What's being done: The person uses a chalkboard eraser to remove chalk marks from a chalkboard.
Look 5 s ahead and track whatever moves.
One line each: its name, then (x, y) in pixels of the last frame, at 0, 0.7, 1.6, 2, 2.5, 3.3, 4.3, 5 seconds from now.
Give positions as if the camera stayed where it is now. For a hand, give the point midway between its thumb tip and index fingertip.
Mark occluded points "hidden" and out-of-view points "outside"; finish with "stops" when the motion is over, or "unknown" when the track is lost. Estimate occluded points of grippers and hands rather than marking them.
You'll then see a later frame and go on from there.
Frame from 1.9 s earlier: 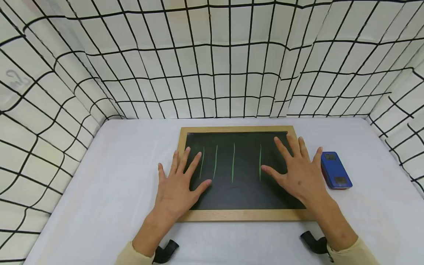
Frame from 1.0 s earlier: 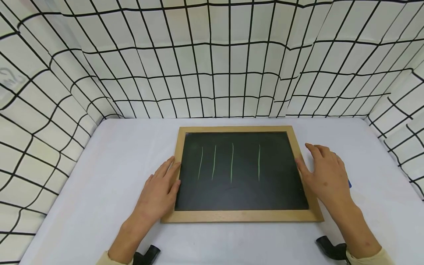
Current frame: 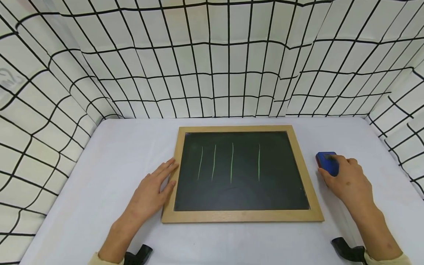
blue chalkboard eraser: (331, 166) (327, 160) (307, 152) (297, 150) (285, 146) (273, 143) (268, 142) (261, 153)
right hand: (318, 164) (315, 159) (294, 152) (284, 150) (272, 147) (263, 142) (258, 143) (252, 157)

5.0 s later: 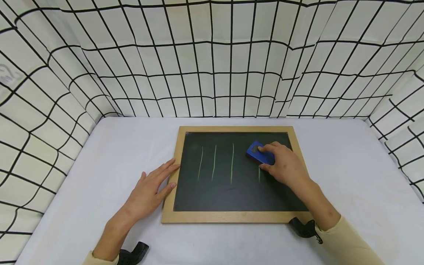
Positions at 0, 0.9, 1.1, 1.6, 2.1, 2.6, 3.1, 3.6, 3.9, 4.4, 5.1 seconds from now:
blue chalkboard eraser: (262, 154) (259, 173) (259, 178) (259, 187) (259, 184) (257, 164) (258, 143) (258, 140) (257, 140) (242, 139) (236, 146)
right hand: (252, 157) (249, 177) (248, 180) (247, 189) (248, 186) (248, 167) (249, 145) (248, 141) (246, 141) (232, 141) (227, 150)

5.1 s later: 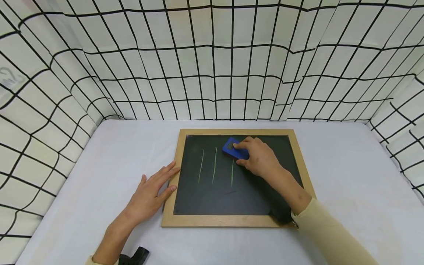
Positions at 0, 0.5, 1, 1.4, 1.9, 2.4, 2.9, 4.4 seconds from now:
blue chalkboard eraser: (237, 149) (234, 164) (233, 180) (233, 192) (234, 191) (232, 176) (233, 153) (225, 141)
right hand: (227, 153) (224, 168) (223, 186) (223, 196) (224, 195) (222, 180) (224, 155) (216, 143)

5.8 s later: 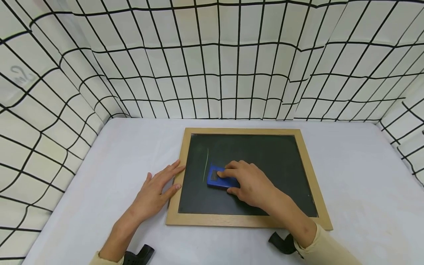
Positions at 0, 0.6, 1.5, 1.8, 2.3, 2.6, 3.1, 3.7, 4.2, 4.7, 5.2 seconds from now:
blue chalkboard eraser: (223, 178) (225, 193) (224, 179) (223, 170) (224, 159) (224, 150) (226, 141) (226, 141) (217, 140) (213, 147) (207, 164)
right hand: (215, 183) (215, 197) (215, 183) (214, 173) (214, 161) (215, 152) (217, 142) (216, 142) (208, 142) (203, 150) (197, 167)

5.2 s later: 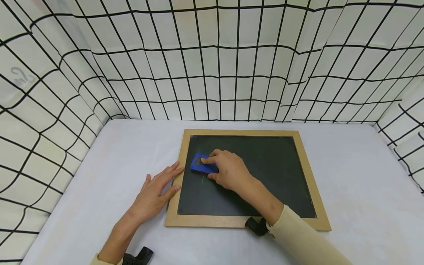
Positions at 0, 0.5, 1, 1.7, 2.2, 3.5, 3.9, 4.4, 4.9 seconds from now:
blue chalkboard eraser: (206, 165) (202, 189) (202, 199) (203, 187) (203, 171) (207, 142) (206, 142) (234, 140) (278, 140)
right hand: (196, 168) (193, 193) (193, 202) (193, 190) (194, 173) (198, 142) (199, 142) (224, 141) (268, 141)

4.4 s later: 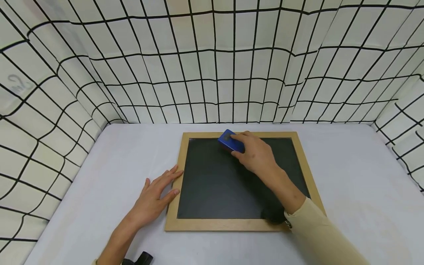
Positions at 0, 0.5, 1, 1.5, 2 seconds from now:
blue chalkboard eraser: (233, 143) (277, 141) (318, 149) (338, 156) (340, 160)
right hand: (223, 144) (266, 142) (306, 149) (327, 156) (330, 158)

